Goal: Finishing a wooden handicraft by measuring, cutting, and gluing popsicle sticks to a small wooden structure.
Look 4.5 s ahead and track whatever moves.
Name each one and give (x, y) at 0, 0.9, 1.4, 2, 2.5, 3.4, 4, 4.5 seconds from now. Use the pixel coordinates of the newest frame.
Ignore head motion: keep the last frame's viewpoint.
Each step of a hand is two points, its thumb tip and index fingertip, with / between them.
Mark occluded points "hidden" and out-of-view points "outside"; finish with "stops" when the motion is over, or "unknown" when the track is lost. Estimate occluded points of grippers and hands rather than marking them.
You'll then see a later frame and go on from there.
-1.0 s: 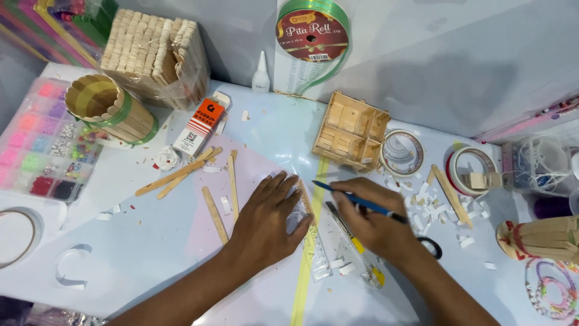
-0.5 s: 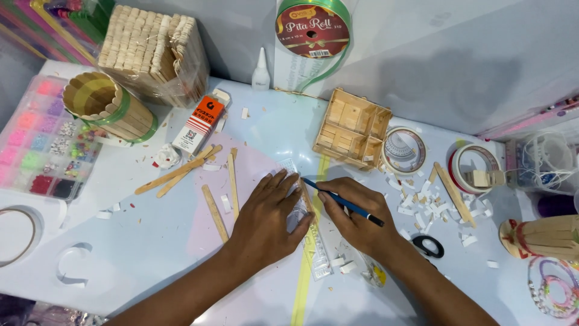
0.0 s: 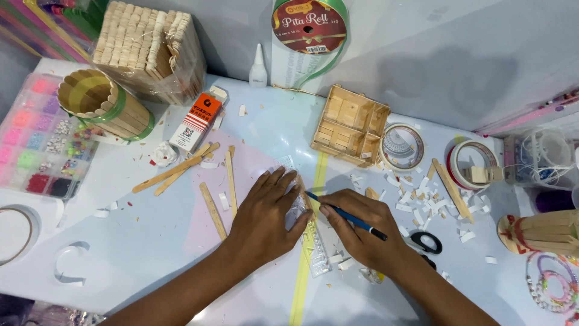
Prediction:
blue pen: (346, 216) (364, 242) (367, 223) (348, 193) (326, 169) (315, 133) (83, 64) (83, 107)
left hand: (309, 213)/(299, 183) (309, 214)/(299, 187) (309, 214)/(300, 187) (310, 213)/(301, 189) (308, 213)/(301, 189) (308, 215)/(300, 190) (294, 217)/(287, 218) (303, 218)/(293, 190)
right hand: (325, 211)/(316, 200) (341, 236)/(332, 228) (340, 224)/(335, 221) (329, 197)/(327, 209) (315, 176)/(314, 185) (299, 136)/(302, 147) (67, 76)/(82, 98) (170, 99)/(172, 98)

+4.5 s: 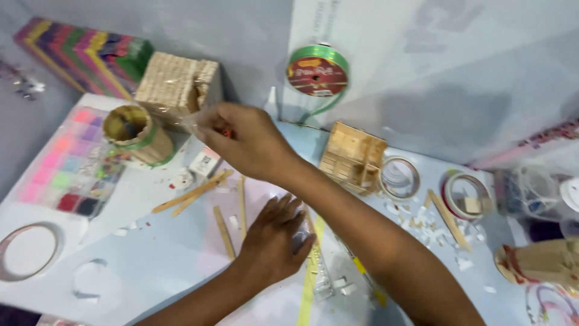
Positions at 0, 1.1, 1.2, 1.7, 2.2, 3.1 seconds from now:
yellow utility knife: (359, 264) (361, 251) (357, 245) (337, 236) (333, 237) (323, 240)
right hand: (201, 131)/(202, 130) (350, 257)/(363, 251) (347, 245)/(360, 248) (335, 244)/(333, 227) (332, 246)/(330, 230) (327, 250)/(325, 241)

